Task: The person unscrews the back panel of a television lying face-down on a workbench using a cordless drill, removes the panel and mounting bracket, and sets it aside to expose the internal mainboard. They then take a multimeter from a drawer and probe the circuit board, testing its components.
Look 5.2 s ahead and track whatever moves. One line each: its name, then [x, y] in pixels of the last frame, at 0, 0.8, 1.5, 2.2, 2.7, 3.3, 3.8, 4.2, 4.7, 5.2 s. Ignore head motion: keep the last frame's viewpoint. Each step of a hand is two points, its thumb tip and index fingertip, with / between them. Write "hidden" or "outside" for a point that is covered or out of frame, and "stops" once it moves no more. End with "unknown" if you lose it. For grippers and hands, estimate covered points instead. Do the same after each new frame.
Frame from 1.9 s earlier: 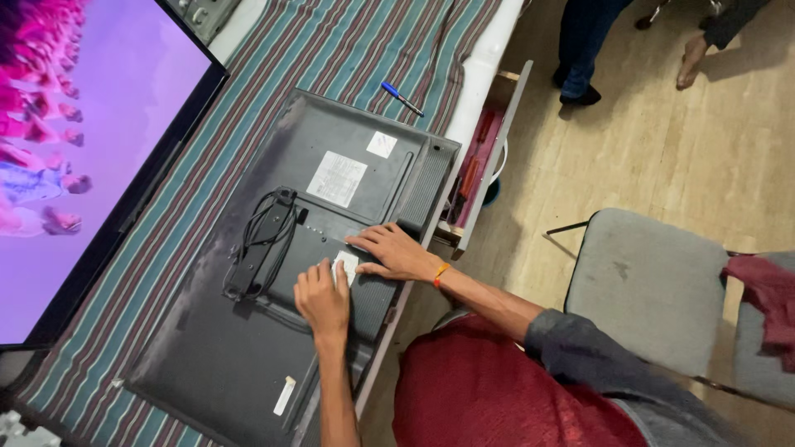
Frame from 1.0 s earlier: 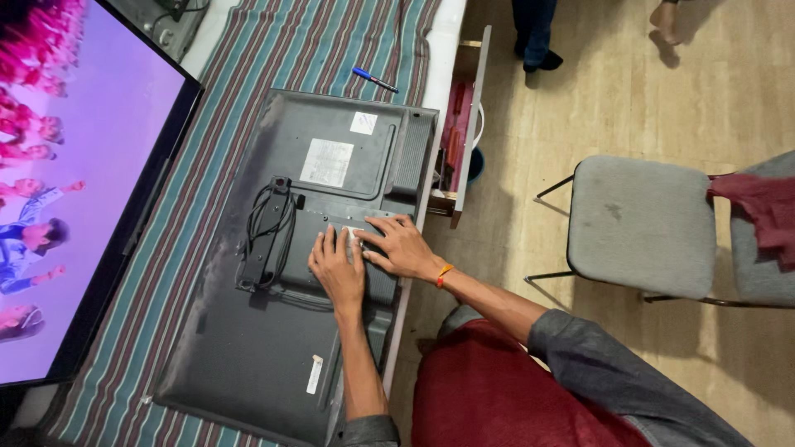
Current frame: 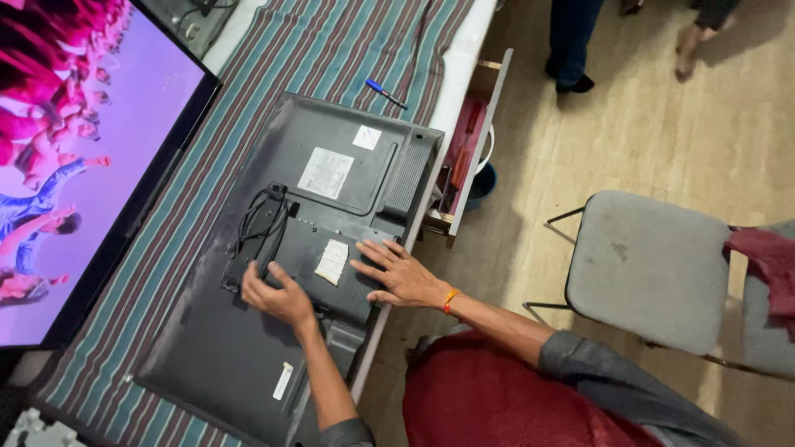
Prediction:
left hand: [273, 263]/[256, 263] [261, 260]/[218, 272] [248, 266]/[228, 283] [250, 265]/[237, 282] [253, 270]/[242, 284] [252, 271]/[240, 282] [252, 278]/[244, 291] [252, 275]/[245, 291] [253, 275]/[246, 288] [248, 271]/[215, 284]
right hand: [369, 298]/[354, 262] [415, 266]/[406, 234] [414, 292]/[399, 258] [411, 289]/[400, 270] [406, 293]/[383, 261] [415, 258]/[411, 227] [401, 276]/[403, 268] [399, 281]/[396, 266] [405, 278]/[401, 268] [413, 261]/[409, 254]

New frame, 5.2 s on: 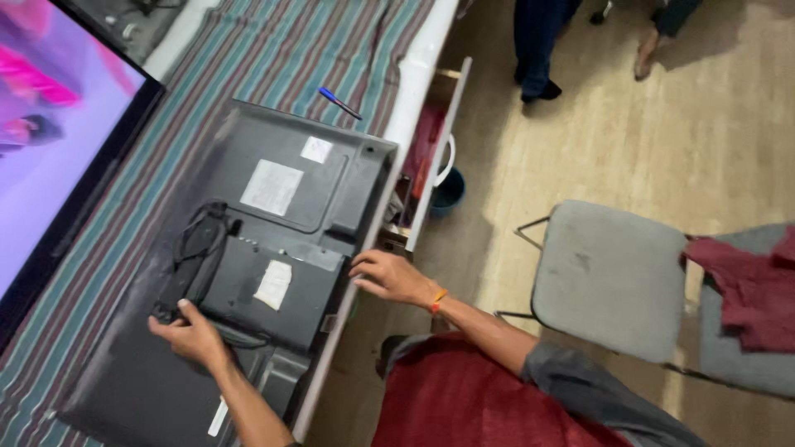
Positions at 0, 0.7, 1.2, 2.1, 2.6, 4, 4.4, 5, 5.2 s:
blue and black cordless drill: hidden outside outside outside outside outside outside [123, 429] [142, 399]
pink-lined tool drawer: [429, 154] [423, 153] [433, 169] [473, 149] [455, 131] [383, 160] stops
left hand: [183, 298]/[144, 313] [349, 254]/[341, 245] [456, 264]/[440, 238] [521, 250]/[506, 227] [468, 215]/[438, 206] outside unknown
right hand: [359, 285]/[356, 277] [397, 260]/[403, 248] [439, 238]/[432, 236] [470, 194]/[468, 193] [462, 181]/[457, 179] [338, 290]/[328, 289] [259, 381]/[248, 376] outside outside/[191, 437]

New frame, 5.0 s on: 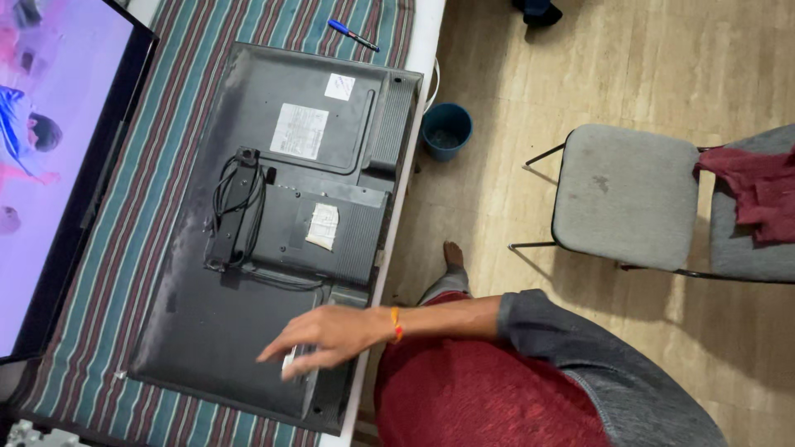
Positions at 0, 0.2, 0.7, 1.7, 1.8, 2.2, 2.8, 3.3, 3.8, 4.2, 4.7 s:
blue and black cordless drill: [219, 360] [234, 331] [473, 216] [396, 222] [379, 245] [335, 318] [292, 355] [239, 370] [291, 341] [366, 195] [385, 132]
left hand: [195, 407]/outside [306, 343]/[238, 366] [327, 247]/[335, 225] [297, 277]/[290, 277] [304, 286]/[295, 287] [356, 288]/[318, 293] [348, 296]/[314, 300] [351, 308]/[324, 303] [307, 302]/[305, 289] [305, 222]/[323, 211] [381, 191]/[394, 193]
right hand: [293, 377]/[267, 360] [299, 382]/[286, 356] [473, 252]/[468, 225] [460, 217]/[444, 167] [451, 235]/[426, 189] [415, 285]/[378, 251] [400, 301]/[352, 267] [350, 301]/[295, 283] [417, 292]/[359, 250] [446, 213]/[428, 162] [443, 160]/[413, 123]

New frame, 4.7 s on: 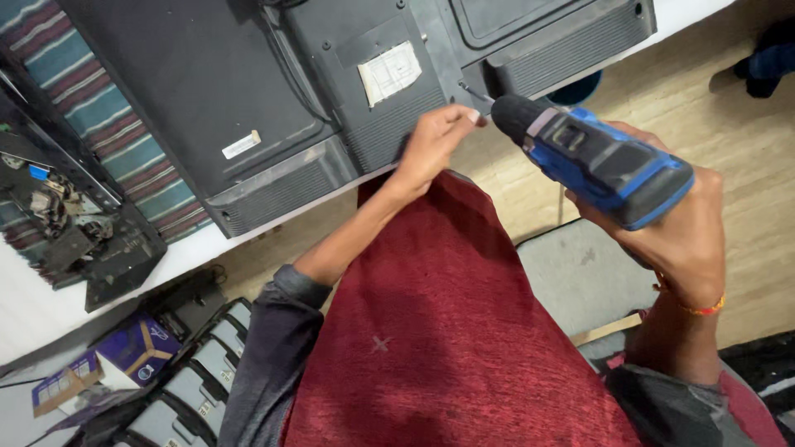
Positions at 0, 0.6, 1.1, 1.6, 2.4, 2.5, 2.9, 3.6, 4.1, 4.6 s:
blue and black cordless drill: [594, 159] [558, 151] [544, 140] [520, 62] [522, 125] [523, 122] [560, 149] [502, 124] [518, 111] [555, 126]
left hand: [469, 110]/[476, 125] [474, 108]/[479, 115] [470, 105]/[473, 115] [404, 73]/[425, 86] [402, 9]/[425, 10] [410, 1]/outside outside outside/[334, 4] outside outside
right hand: [566, 196]/[597, 124] [534, 188]/[571, 122] [517, 184]/[548, 111] [519, 120]/[540, 68] [495, 176]/[544, 83] [489, 171]/[541, 80] [514, 178]/[563, 124] [480, 143]/[550, 105] [477, 122]/[540, 86] [510, 122]/[593, 93]

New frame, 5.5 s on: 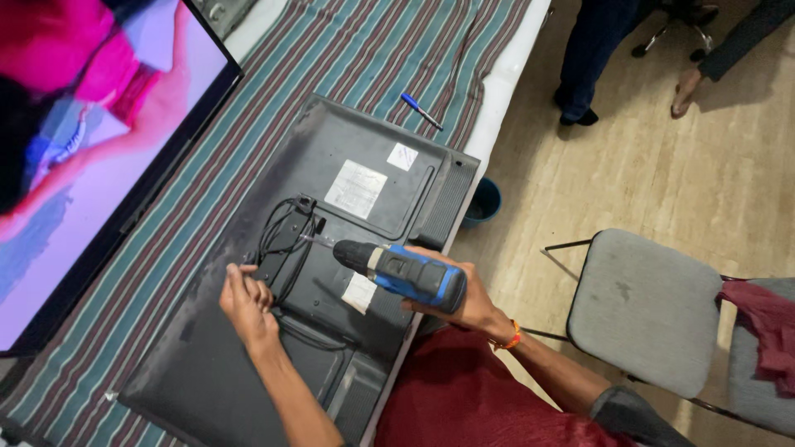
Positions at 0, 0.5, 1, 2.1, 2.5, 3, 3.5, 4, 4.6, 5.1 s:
blue and black cordless drill: [410, 273] [429, 232] [466, 222] [426, 252] [463, 231] [450, 223] [484, 227] [475, 232] [483, 233] [494, 242]
black power cord: [283, 242] [283, 242] [283, 242] [281, 242] [288, 240] [303, 237] [295, 242] [291, 235] [279, 225] [251, 290]
left hand: [227, 270]/[252, 272] [298, 249]/[324, 255] [324, 268]/[344, 274] [277, 256]/[262, 252] [212, 260]/[213, 262] [304, 198]/[285, 192] [301, 221]/[282, 210] [291, 246]/[282, 245] [332, 186]/[320, 189] [104, 274]/[102, 273]
right hand: [408, 309]/[408, 253] [435, 230]/[405, 242] [470, 227]/[438, 235] [416, 285]/[417, 270] [452, 256]/[453, 242] [434, 248]/[433, 224] [465, 251]/[467, 229] [458, 256]/[462, 243] [466, 258]/[471, 241] [477, 267]/[481, 253]

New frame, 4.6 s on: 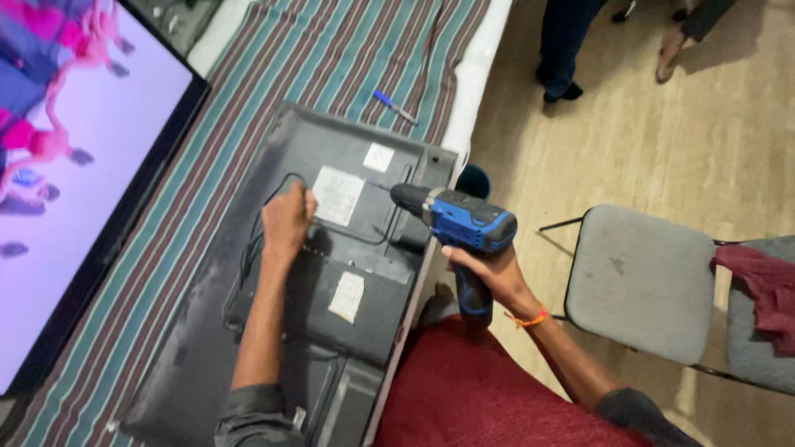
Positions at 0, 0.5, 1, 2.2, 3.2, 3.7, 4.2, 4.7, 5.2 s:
blue and black cordless drill: [463, 226] [475, 234] [447, 224] [517, 255] [516, 232] [507, 226] [517, 236] [499, 224] [435, 205]
black power cord: [263, 236] [243, 303] [231, 325] [262, 285] [256, 352] [252, 329] [263, 328] [238, 376] [259, 431]
left hand: [312, 192]/[300, 195] [92, 305]/[89, 304] [248, 322]/[237, 331] [260, 211]/[267, 219] [118, 418]/[103, 431] [294, 256]/[266, 259] [311, 187]/[304, 177] [51, 426]/[62, 436] outside
right hand: [448, 253]/[453, 235] [460, 260]/[464, 246] [437, 254]/[437, 235] [519, 266]/[482, 263] [511, 249]/[477, 238] [491, 258]/[472, 230] [494, 264]/[480, 234] [475, 252]/[466, 221] [431, 237]/[426, 204]

